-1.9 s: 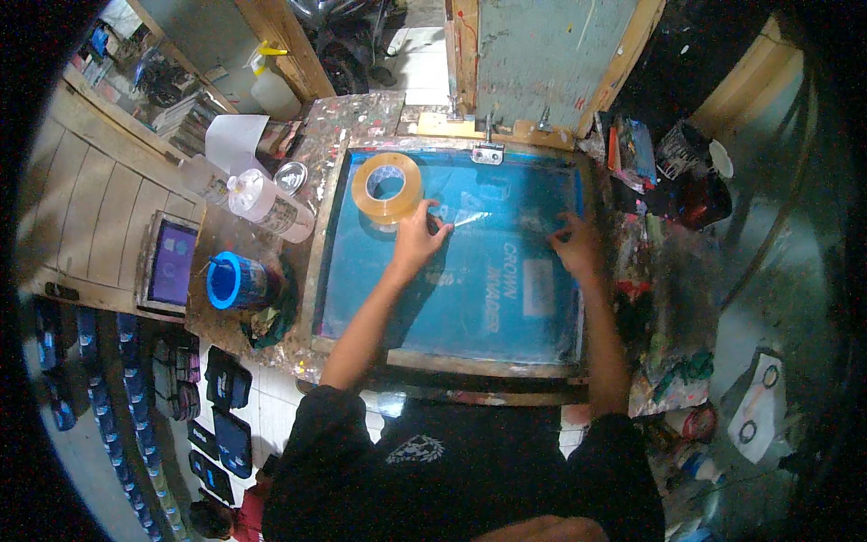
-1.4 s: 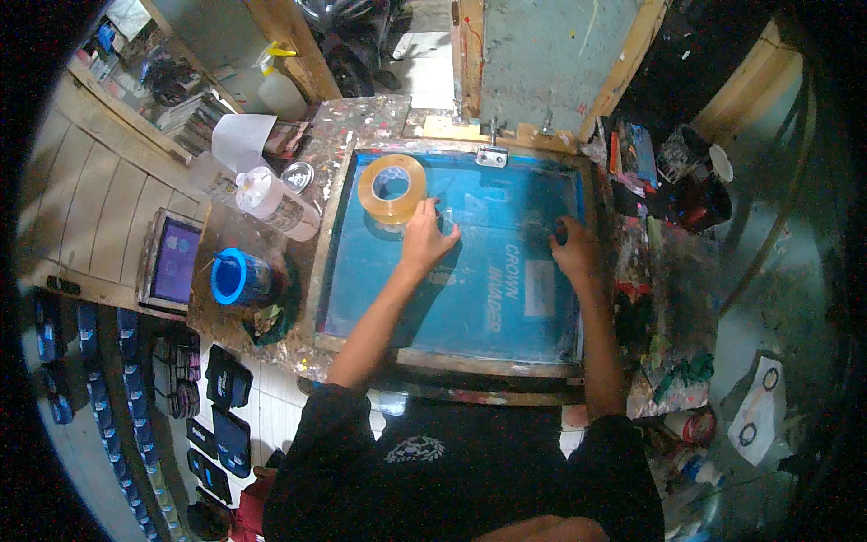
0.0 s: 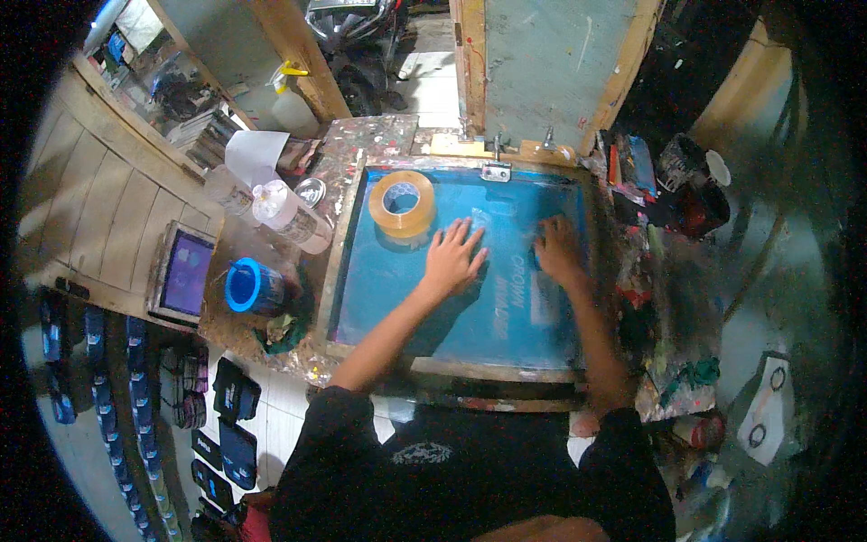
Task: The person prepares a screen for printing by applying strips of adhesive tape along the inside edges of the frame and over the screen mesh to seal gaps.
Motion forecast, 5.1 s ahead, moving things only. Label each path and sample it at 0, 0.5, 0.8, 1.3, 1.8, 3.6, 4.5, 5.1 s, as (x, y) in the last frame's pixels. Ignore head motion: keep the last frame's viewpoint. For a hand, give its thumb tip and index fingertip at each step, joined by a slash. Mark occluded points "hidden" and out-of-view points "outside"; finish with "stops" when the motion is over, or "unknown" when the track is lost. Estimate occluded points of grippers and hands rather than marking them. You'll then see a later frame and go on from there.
roll of yellowish packing tape: (402, 205) (407, 200) (428, 272) (370, 277) (318, 377) (388, 269) stops
strip of clear tape: hidden hidden (473, 266) (563, 375) (551, 414) (511, 226) (506, 224) (509, 217)
left hand: (485, 252)/(476, 227) (423, 234)/(410, 207) (431, 289)/(413, 265) (415, 382)/(419, 341) (347, 465)/(322, 448) (465, 230)/(460, 224) (456, 228)/(447, 217) (461, 225)/(440, 202)
right hand: (536, 240)/(542, 223) (451, 199)/(448, 184) (492, 260)/(491, 259) (647, 352)/(655, 352) (632, 353)/(636, 347) (560, 235)/(556, 220) (551, 237)/(556, 219) (555, 235)/(562, 217)

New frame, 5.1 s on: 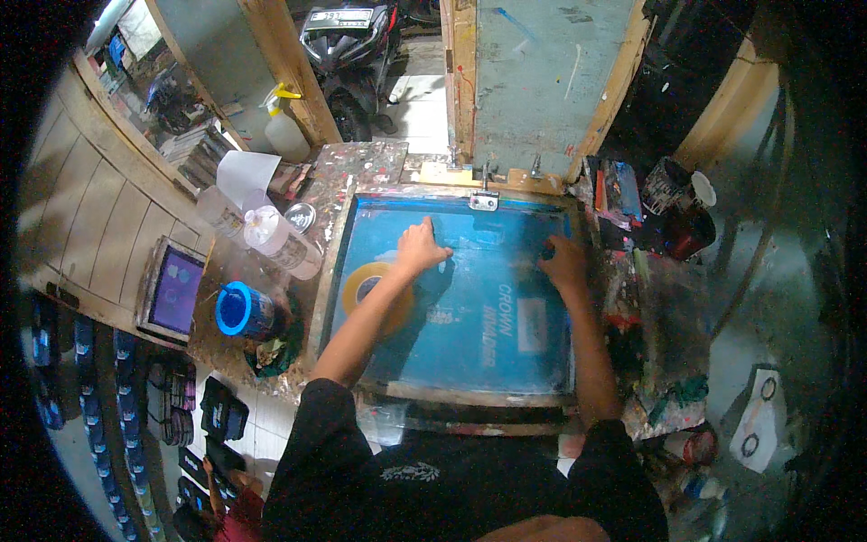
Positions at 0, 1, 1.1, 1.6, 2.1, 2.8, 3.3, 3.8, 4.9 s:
roll of yellowish packing tape: (377, 297) (377, 297) (376, 297) (390, 336) (386, 319) (353, 324) (364, 303) stops
strip of clear tape: hidden hidden hidden (447, 336) (574, 425) (563, 363) (535, 308) (504, 266) (492, 240)
left hand: (449, 253)/(428, 230) (405, 303)/(387, 276) (400, 327)/(385, 296) (408, 355)/(384, 333) (428, 428)/(454, 403) (382, 401)/(395, 387) (394, 324)/(398, 311) (496, 315)/(496, 287) (449, 245)/(439, 246)
right hand: (542, 261)/(549, 243) (450, 309)/(449, 265) (431, 318)/(427, 276) (472, 333)/(471, 335) (606, 387)/(607, 385) (604, 351)/(605, 344) (556, 303)/(552, 292) (530, 251)/(523, 241) (537, 244)/(541, 234)

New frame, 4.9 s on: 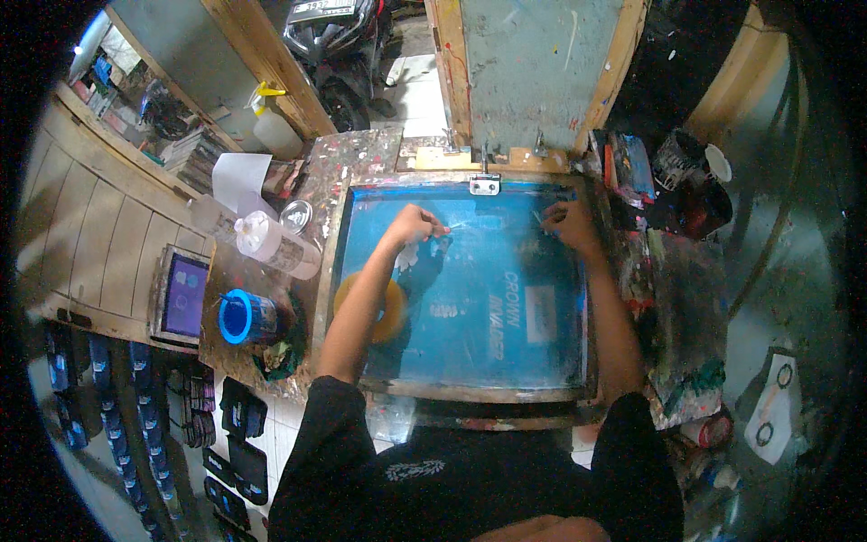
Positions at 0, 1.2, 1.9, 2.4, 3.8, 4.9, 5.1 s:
left hand: (450, 232)/(440, 234) (452, 226)/(426, 211) (456, 225)/(461, 210) (448, 225)/(451, 220) (450, 231)/(448, 229) (442, 223)/(439, 223) (438, 222)/(439, 223)

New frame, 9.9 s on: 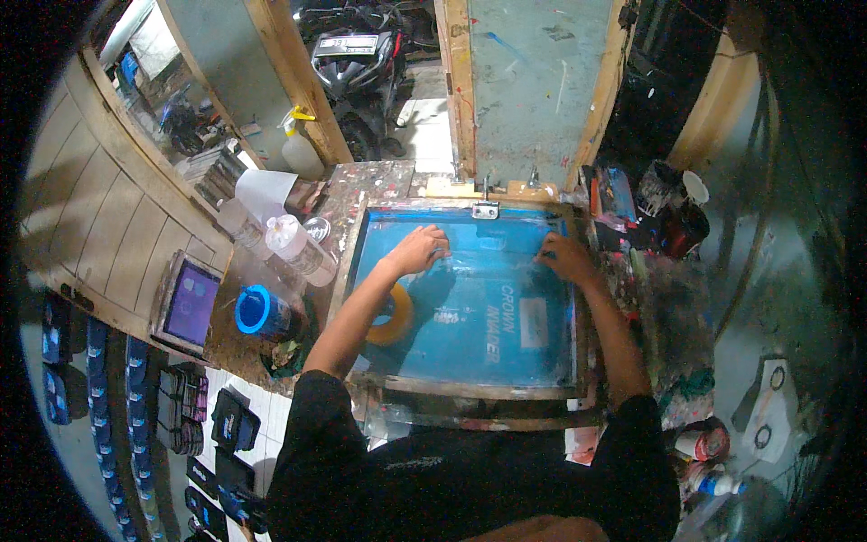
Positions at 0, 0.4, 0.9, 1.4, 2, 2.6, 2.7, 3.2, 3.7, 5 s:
left hand: (445, 256)/(443, 254) (446, 254)/(443, 251) (457, 259)/(455, 255) (458, 256)/(450, 256) (451, 253)/(448, 255) (467, 256)/(460, 255) (465, 255)/(459, 255) (465, 268)/(464, 246) (458, 264)/(461, 247) (478, 261)/(469, 244)
right hand: (536, 262)/(543, 258) (538, 261)/(548, 255) (540, 258)/(550, 253) (541, 262)/(550, 257) (539, 262)/(549, 256) (543, 262)/(552, 257) (541, 262)/(551, 256) (529, 265)/(531, 238) (530, 271)/(527, 251) (500, 269)/(515, 248)

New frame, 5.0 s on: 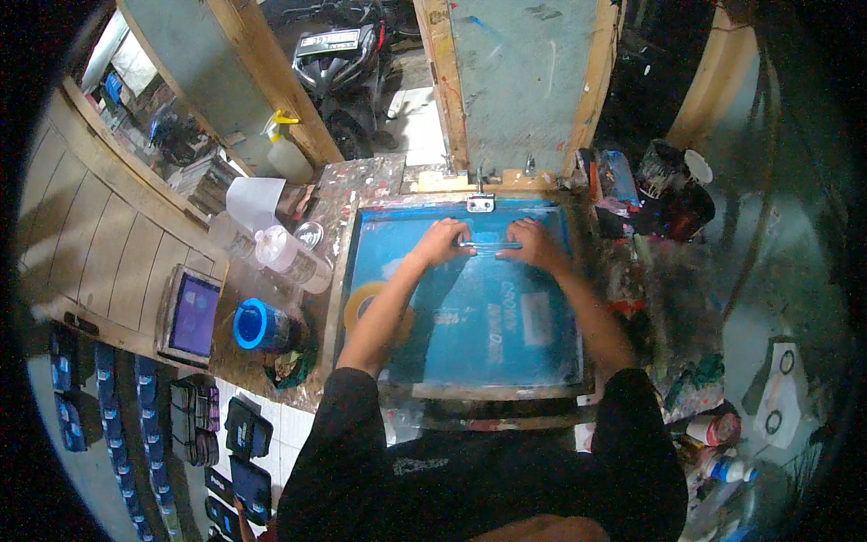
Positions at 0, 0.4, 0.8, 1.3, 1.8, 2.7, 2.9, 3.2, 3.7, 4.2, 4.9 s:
roll of yellowish packing tape: (379, 316) (379, 316) (379, 316) (379, 316) (379, 316) (379, 316) (379, 316) (375, 318) (381, 316) (369, 376) (321, 388)
strip of clear tape: (489, 247) (495, 247) (493, 249) (489, 249) (499, 246) (488, 259) (462, 262) stops
strip of clear tape: hidden hidden hidden hidden hidden hidden hidden hidden hidden (471, 362) (601, 450)
left hand: (475, 257)/(464, 240) (486, 259)/(470, 239) (481, 259)/(471, 242) (450, 257)/(460, 245) (445, 257)/(458, 247) (446, 268)/(450, 262) (430, 270)/(423, 261) (393, 335)/(376, 313) (398, 349)/(387, 328) (408, 375)/(383, 359) (350, 491)/(372, 491)
right hand: (498, 264)/(512, 242) (504, 259)/(519, 240) (503, 262)/(515, 242) (525, 262)/(522, 247) (532, 252)/(524, 243) (533, 264)/(525, 254) (526, 273)/(527, 255) (460, 306)/(459, 263) (425, 321)/(417, 300) (537, 354)/(536, 353) (623, 377)/(623, 370)

